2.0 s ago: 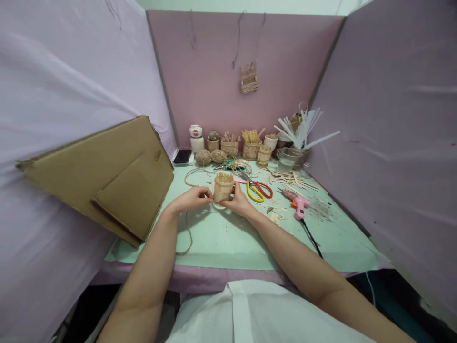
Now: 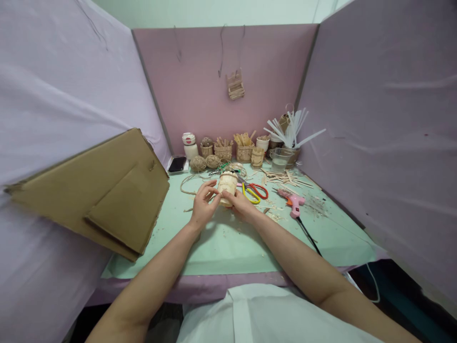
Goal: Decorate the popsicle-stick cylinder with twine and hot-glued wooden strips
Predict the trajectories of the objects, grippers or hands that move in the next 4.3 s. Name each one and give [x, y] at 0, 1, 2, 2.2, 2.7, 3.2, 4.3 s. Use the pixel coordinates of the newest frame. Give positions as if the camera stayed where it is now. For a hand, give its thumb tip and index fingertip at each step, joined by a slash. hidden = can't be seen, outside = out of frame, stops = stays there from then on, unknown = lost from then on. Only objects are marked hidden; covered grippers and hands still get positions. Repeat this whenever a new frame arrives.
popsicle-stick cylinder: [227, 188] [227, 188] [227, 188] [225, 186] [217, 182] [218, 184] [215, 187]
piece of jute twine: [216, 193] [216, 194] [205, 232] [207, 231] [205, 234] [207, 232] [204, 237]
left hand: [221, 193]/[218, 195] [221, 194]/[220, 196] [222, 195]/[222, 188] [218, 193]/[226, 191] [210, 187]/[221, 185] [212, 191]/[219, 185] [212, 195]/[221, 188]
right hand: [220, 190]/[219, 189] [220, 193]/[219, 189] [220, 195]/[222, 188] [222, 197]/[223, 186] [290, 199]/[296, 210] [288, 204]/[295, 216] [286, 200]/[288, 206]

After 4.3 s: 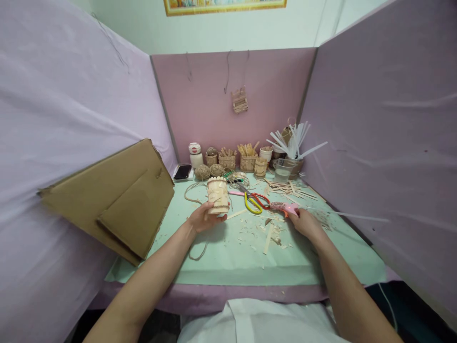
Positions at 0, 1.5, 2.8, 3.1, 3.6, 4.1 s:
popsicle-stick cylinder: [218, 195] [233, 198] [239, 199] [240, 200] [233, 196] [226, 192]
piece of jute twine: [206, 245] [221, 246] [222, 247] [223, 247] [221, 243] [219, 244]
left hand: [214, 204]/[224, 197] [240, 207]/[243, 196] [243, 206]/[243, 195] [243, 208]/[245, 197] [233, 202]/[239, 199] [225, 197]/[233, 193]
right hand: [288, 211]/[291, 217] [245, 198]/[243, 200] [249, 198]/[249, 200] [247, 197]/[251, 194] [286, 203]/[291, 210] [287, 216]/[293, 222]

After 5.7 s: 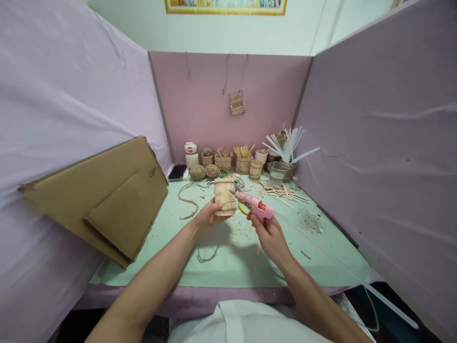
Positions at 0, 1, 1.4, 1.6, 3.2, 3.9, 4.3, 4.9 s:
pink hot glue gun: [257, 206] [256, 206] [256, 206] [256, 206] hidden [284, 210] stops

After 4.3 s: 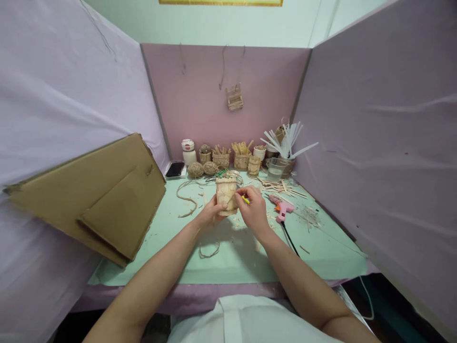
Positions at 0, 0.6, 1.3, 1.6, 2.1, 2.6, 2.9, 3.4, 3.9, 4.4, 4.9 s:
right hand: [238, 194]/[237, 197] [238, 193]/[239, 197] [240, 201]/[235, 194] [239, 202]/[233, 195] [238, 202]/[233, 196] [239, 204]/[234, 196] [236, 206]/[233, 201] [236, 204]/[232, 204] [238, 204]/[234, 205] [237, 204]/[234, 206] [240, 202]/[238, 204]

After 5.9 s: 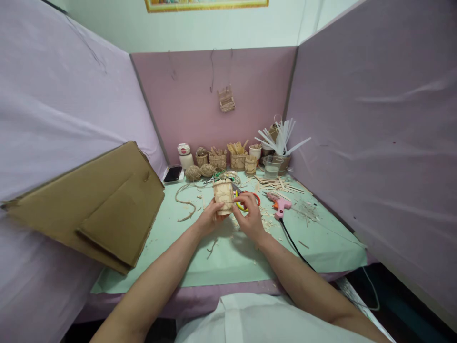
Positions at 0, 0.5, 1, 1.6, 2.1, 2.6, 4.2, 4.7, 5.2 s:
piece of jute twine: [217, 232] [215, 229] [219, 225] [226, 205] [227, 205] [227, 206] [227, 205] [225, 204] [215, 202]
right hand: [234, 204]/[234, 202] [234, 202]/[234, 205] [237, 200]/[238, 204] [232, 205]/[234, 208] [233, 204]/[234, 211] [230, 207]/[230, 211] [232, 208]/[227, 207] [229, 212]/[224, 206] [231, 216]/[228, 214]

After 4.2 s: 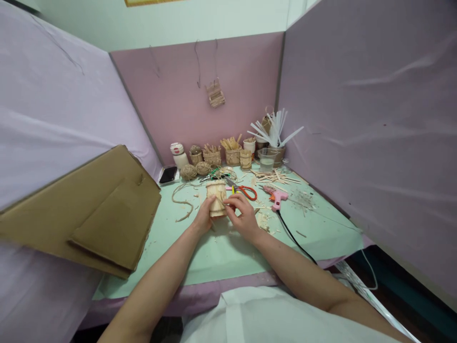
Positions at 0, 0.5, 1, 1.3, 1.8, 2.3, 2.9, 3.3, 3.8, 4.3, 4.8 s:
piece of jute twine: [221, 202] [220, 201] [211, 200] [208, 200] [220, 200] [221, 200] [215, 198] [216, 198] stops
right hand: [227, 205]/[222, 205] [225, 209]/[218, 204] [226, 213]/[223, 211] [226, 213]/[223, 212] [224, 211]/[218, 202] [224, 209]/[218, 202] [233, 207]/[230, 199] [222, 213]/[215, 202] [226, 204]/[225, 203] [228, 202]/[228, 206] [229, 203]/[228, 202]

